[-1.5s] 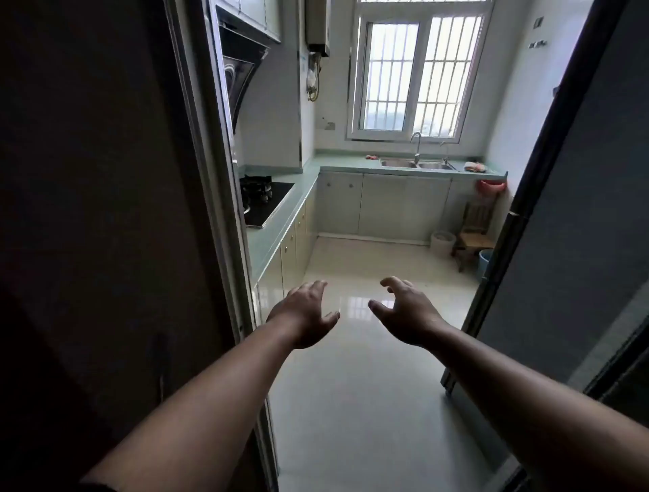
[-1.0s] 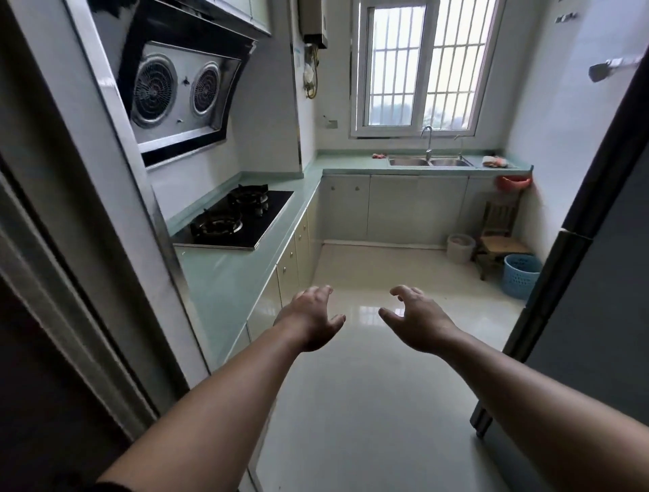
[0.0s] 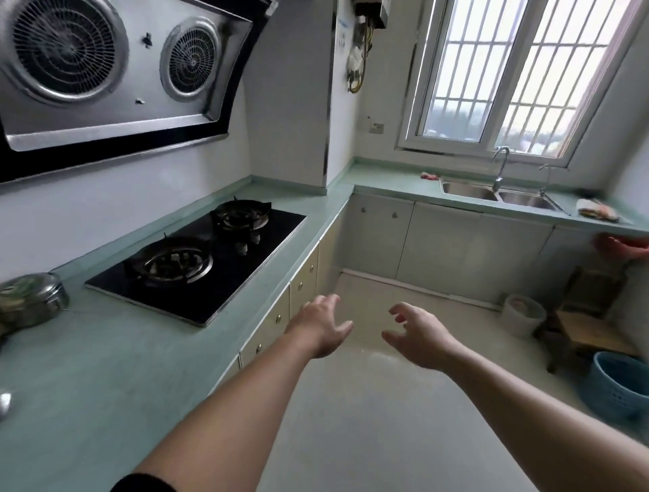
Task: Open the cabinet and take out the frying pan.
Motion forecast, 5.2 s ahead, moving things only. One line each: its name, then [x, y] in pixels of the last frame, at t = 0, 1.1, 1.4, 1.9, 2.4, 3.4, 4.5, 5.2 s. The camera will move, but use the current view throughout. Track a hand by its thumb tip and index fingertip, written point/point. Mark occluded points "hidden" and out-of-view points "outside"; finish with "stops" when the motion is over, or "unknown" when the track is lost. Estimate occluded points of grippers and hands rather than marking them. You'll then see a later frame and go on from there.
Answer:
beige cabinet door with two knobs: [303, 287] [303, 287] [303, 287] [303, 287] [303, 287] [309, 284] [325, 287] [344, 283]
left hand: [352, 321]/[337, 296] [339, 257]/[331, 254] [327, 258]/[319, 256] [315, 262]/[307, 267] [314, 267]/[307, 272] [314, 265]/[308, 267] [342, 249]/[342, 252] [362, 233]/[362, 235]
right hand: [382, 332]/[389, 312] [362, 247]/[358, 245] [346, 247]/[343, 246] [319, 253]/[318, 256] [308, 263]/[302, 263] [308, 266]/[307, 262] [342, 269]/[347, 266] [372, 239]/[372, 241]

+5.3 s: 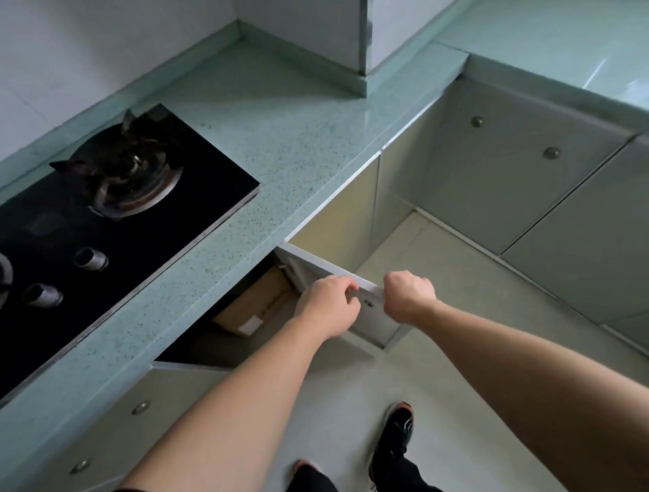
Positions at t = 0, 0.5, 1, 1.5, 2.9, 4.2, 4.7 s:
beige cabinet door with two knobs: [122, 431] [122, 431] [122, 431] [122, 431] [122, 431] [128, 480] [114, 487]
left hand: [352, 295]/[357, 286] [356, 287]/[363, 272] [253, 252]/[256, 232] [195, 381]/[183, 359] [174, 432]/[162, 428] outside outside
right hand: [393, 297]/[391, 294] [386, 290]/[386, 282] [285, 238]/[285, 229] [234, 324]/[227, 324] [171, 392]/[166, 360] [212, 486]/outside outside

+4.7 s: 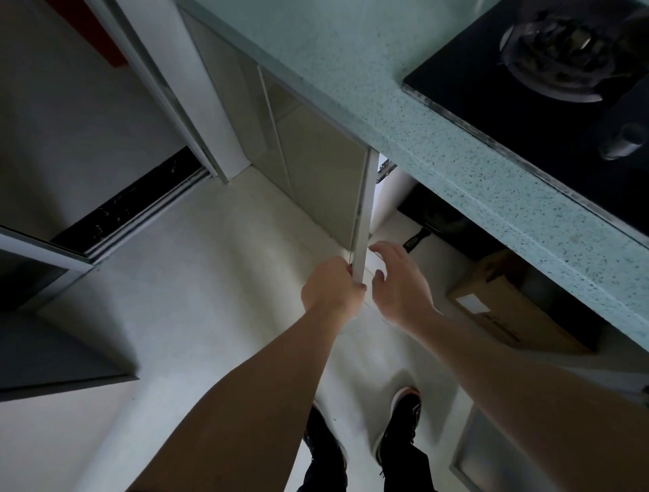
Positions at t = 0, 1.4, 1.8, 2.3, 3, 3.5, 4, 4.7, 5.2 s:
beige cabinet door with two knobs: [363, 225] [317, 222] [305, 218] stops
black frying pan: [443, 217] [443, 217] [443, 217] [443, 217] [443, 217] [441, 221] [439, 221] [428, 233] [413, 272]
left hand: [359, 283]/[354, 281] [263, 220]/[261, 202] [335, 236]/[341, 211] [393, 248]/[394, 239] [391, 253]/[393, 240] [397, 251]/[398, 240] [397, 253]/[398, 242] [398, 261]/[403, 252] [394, 279]/[397, 270]
right hand: [380, 274]/[369, 246] [301, 232]/[295, 191] [375, 262]/[378, 238] [420, 272]/[422, 258] [410, 244]/[410, 247] [411, 249]/[411, 249] [411, 252]/[414, 253] [417, 262]/[421, 261] [413, 299]/[424, 297]

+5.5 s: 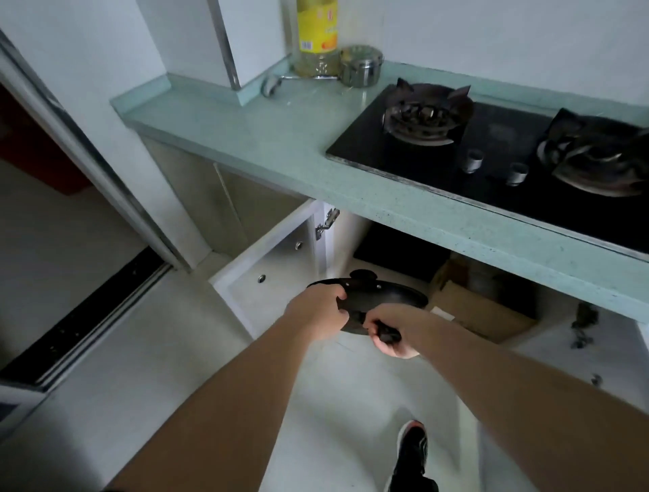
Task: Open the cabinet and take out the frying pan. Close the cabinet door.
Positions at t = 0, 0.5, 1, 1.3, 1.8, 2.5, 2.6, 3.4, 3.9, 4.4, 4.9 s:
black frying pan: [365, 301] [316, 393] hidden hidden hidden outside outside outside outside outside outside
left hand: [340, 307]/[344, 293] [253, 399]/[267, 354] unknown
right hand: [370, 335]/[375, 326] [337, 459]/[350, 456] unknown

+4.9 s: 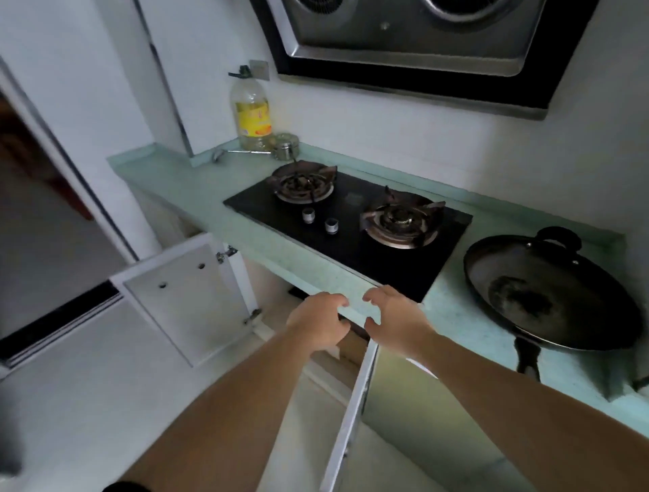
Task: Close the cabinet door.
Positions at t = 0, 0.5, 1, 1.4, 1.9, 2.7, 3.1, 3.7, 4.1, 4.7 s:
beige cabinet door with two knobs: [350, 421] [350, 421] [350, 421] [350, 407] [331, 373] [321, 334] [301, 320] [281, 300] stops
left hand: [346, 316]/[348, 300] [341, 431]/[326, 413] [325, 468]/[306, 453] [309, 470]/[290, 447] [238, 364]/[245, 362] [267, 309]/[267, 304] [252, 310]/[254, 309] [142, 287]/[147, 282] [111, 268]/[111, 262] [124, 266]/[127, 270]
right hand: [366, 315]/[363, 295] [344, 431]/[335, 408] [328, 433]/[315, 418] [317, 443]/[303, 420] [262, 376]/[269, 372] [278, 321]/[289, 319] [279, 314]/[294, 306] [162, 280]/[172, 271] [140, 258]/[144, 251] [140, 260]/[141, 258]

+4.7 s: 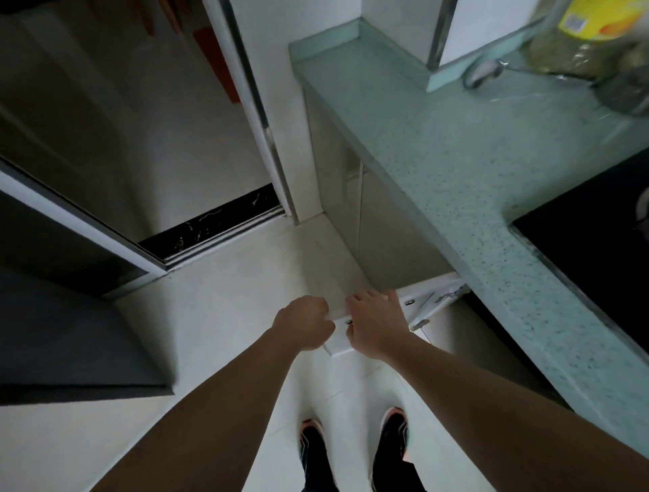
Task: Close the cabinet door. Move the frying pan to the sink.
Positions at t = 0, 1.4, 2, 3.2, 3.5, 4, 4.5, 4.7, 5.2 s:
beige cabinet door with two knobs: [380, 318] [453, 369] [477, 380] [521, 424] stops
left hand: [326, 320]/[325, 315] [455, 434]/[463, 431] [508, 455]/[516, 448] [570, 461]/[570, 456] outside outside unknown
right hand: [353, 320]/[350, 305] [483, 475]/[486, 466] [527, 491]/[531, 474] [566, 490]/[560, 478] outside unknown

